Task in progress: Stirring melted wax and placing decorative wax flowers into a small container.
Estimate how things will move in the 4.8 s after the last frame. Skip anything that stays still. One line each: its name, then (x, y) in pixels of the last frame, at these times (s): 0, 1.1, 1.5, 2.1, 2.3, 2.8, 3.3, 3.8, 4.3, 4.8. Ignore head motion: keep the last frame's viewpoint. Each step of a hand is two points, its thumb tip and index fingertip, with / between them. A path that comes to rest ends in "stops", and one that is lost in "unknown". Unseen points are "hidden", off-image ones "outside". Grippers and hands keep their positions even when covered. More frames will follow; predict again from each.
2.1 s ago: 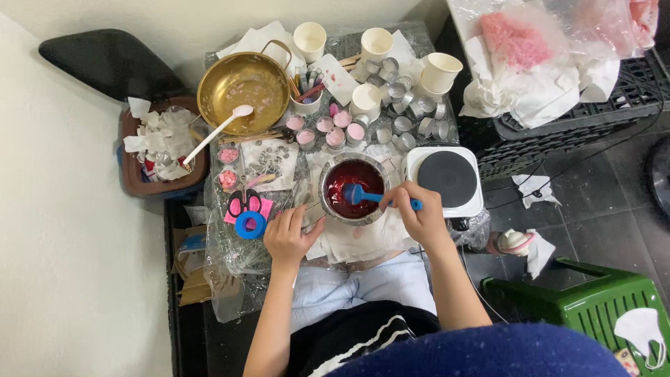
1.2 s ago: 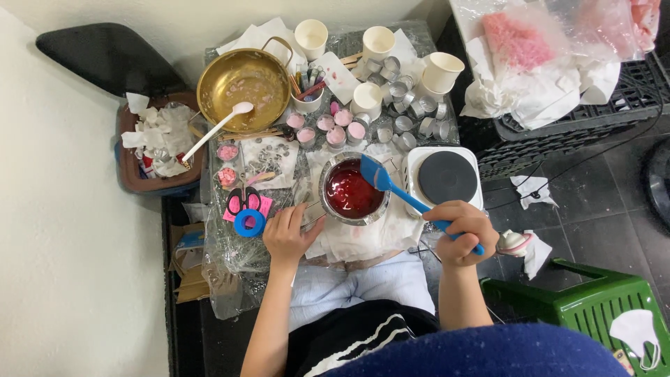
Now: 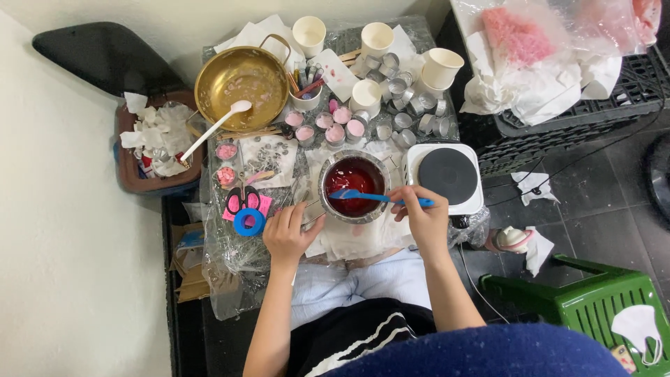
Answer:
blue silicone spatula: (377, 198) (390, 192) (399, 202) (386, 199) (394, 196) (383, 197) (380, 212) (399, 218) (428, 206) (404, 198)
left hand: (320, 212)/(303, 206) (323, 216)/(304, 207) (320, 216)/(303, 209) (319, 219)/(300, 211) (320, 223)/(300, 213) (334, 235)/(320, 234) (332, 234)/(319, 236) stops
right hand: (405, 187)/(394, 198) (415, 203)/(409, 198) (426, 202)/(417, 202) (421, 214)/(413, 209) (429, 216)/(423, 209) (406, 215)/(399, 210) (403, 213)/(397, 230) (435, 210)/(426, 237) (499, 217)/(463, 220) (419, 222)/(421, 211)

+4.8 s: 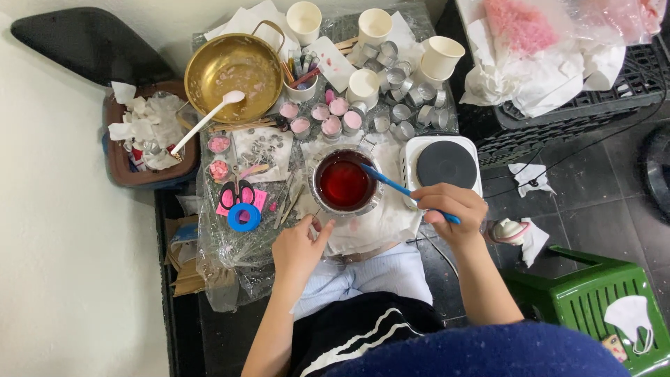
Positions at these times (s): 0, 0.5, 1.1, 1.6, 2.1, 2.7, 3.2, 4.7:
blue silicone spatula: (404, 191) (398, 196) (389, 194) (371, 202) (381, 199) (400, 184) (425, 183) (401, 170)
right hand: (419, 215)/(421, 204) (413, 197)/(413, 202) (440, 180)/(418, 191) (394, 208)/(391, 216) (407, 189)/(404, 210) (439, 149)/(429, 165) (483, 144)/(467, 164) (435, 155)/(427, 160)

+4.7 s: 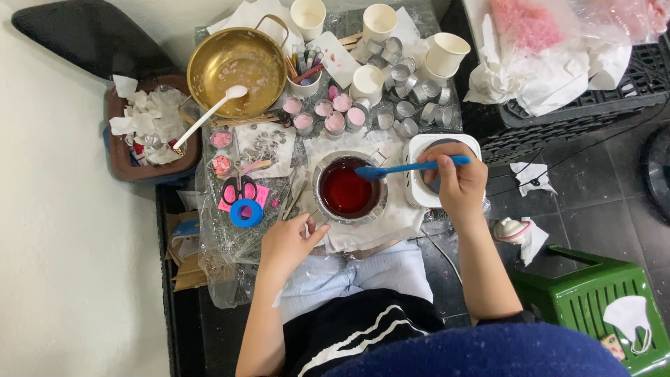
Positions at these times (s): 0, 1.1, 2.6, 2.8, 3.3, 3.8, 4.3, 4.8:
blue silicone spatula: (407, 168) (394, 187) (376, 205) (386, 194) (378, 191) (390, 188) (381, 194) (380, 191)
steel melting pot with wire handle: (350, 186) (354, 188) (343, 186) (351, 180) (355, 176) (346, 175) (328, 176) (326, 174)
left hand: (328, 229)/(309, 234) (332, 230)/(313, 237) (329, 232)/(309, 242) (336, 226)/(323, 232) (350, 238)/(347, 227) (347, 230)/(346, 228) (333, 233)/(329, 229) (331, 230)/(325, 229)
right hand: (442, 153)/(434, 158) (401, 185)/(405, 182) (422, 207)/(412, 210) (424, 205)/(419, 204) (401, 200)/(400, 195) (422, 191)/(415, 189) (415, 189)/(408, 193) (410, 197)/(404, 199)

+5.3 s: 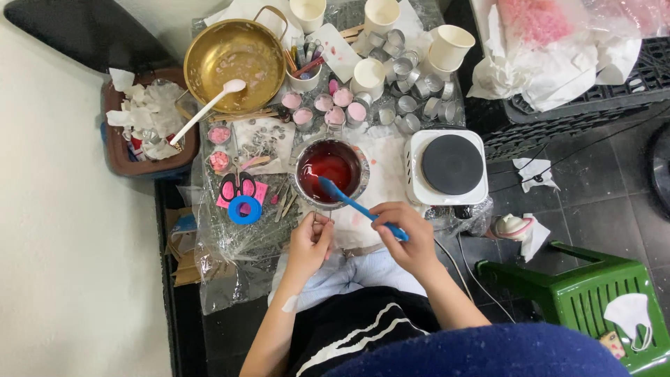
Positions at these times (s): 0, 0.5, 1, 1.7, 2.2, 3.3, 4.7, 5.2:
blue silicone spatula: (358, 207) (357, 210) (347, 209) (342, 203) (338, 197) (357, 197) (340, 209) (343, 201)
left hand: (332, 226)/(330, 227) (325, 226)/(319, 230) (320, 222)/(311, 229) (307, 212)/(295, 211) (306, 212)/(295, 212) (306, 210)/(290, 191) (344, 252)/(317, 216) (322, 242)/(305, 209)
right hand: (378, 225)/(379, 221) (369, 233)/(371, 227) (348, 238)/(353, 229) (339, 233)/(344, 226) (337, 226)/(340, 217) (364, 210)/(366, 203) (340, 237)/(344, 227) (345, 224)/(348, 214)

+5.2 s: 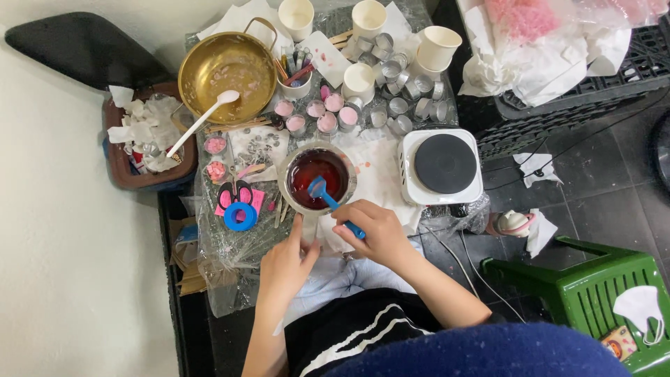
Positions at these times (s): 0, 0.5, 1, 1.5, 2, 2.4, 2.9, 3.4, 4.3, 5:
blue silicone spatula: (333, 205) (343, 195) (352, 206) (357, 200) (358, 184) (365, 189) (367, 178) (361, 168) (361, 172) (350, 172)
steel melting pot with wire handle: (317, 178) (318, 176) (324, 181) (326, 183) (335, 169) (338, 166) (338, 167) (334, 165) (331, 163) (326, 164)
left hand: (317, 246)/(299, 215) (321, 244)/(302, 214) (324, 247)/(307, 216) (312, 242)/(298, 212) (310, 208)/(294, 191) (310, 206)/(291, 195) (309, 207)/(290, 196) (307, 206)/(289, 195) (305, 205)/(286, 195) (301, 206)/(284, 197)
right hand: (335, 228)/(338, 218) (349, 208)/(350, 204) (365, 206)/(360, 210) (373, 195)/(366, 205) (367, 189)/(364, 192) (381, 183)/(374, 194) (382, 176)/(376, 182) (370, 156)/(368, 165) (370, 146)/(365, 161) (353, 157)/(353, 169)

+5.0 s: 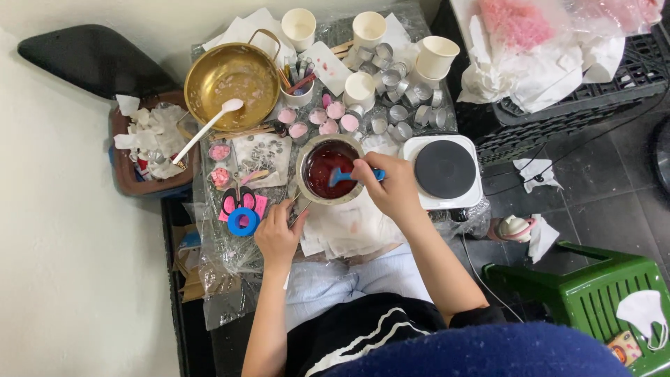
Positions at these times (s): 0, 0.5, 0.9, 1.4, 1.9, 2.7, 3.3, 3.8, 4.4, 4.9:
blue silicone spatula: (355, 176) (353, 180) (355, 170) (329, 157) (323, 155) (312, 143) (450, 131) (501, 152) (502, 161) (502, 161)
steel melting pot with wire handle: (331, 170) (330, 169) (327, 167) (303, 180) (299, 179) (286, 169) (407, 142) (461, 151) stops
stained white paper towel: (351, 218) (351, 218) (351, 218) (351, 218) (351, 218) (351, 218) (351, 218) (351, 218) (351, 218) (361, 202)
left hand: (306, 210)/(289, 202) (307, 209)/(289, 202) (306, 209)/(287, 202) (287, 227)/(268, 223) (283, 227)/(265, 223) (271, 220)/(251, 218) (364, 182)/(346, 166) (411, 177)/(393, 156) (385, 164)/(373, 131) (317, 206)/(319, 192)
right hand: (358, 162)/(358, 174) (356, 165)/(358, 175) (365, 160)/(369, 151) (345, 150)/(357, 119) (349, 183)/(351, 152) (336, 224)/(334, 206) (335, 241)/(332, 215) (340, 237)/(336, 219) (347, 241)/(343, 232) (350, 219)/(352, 215)

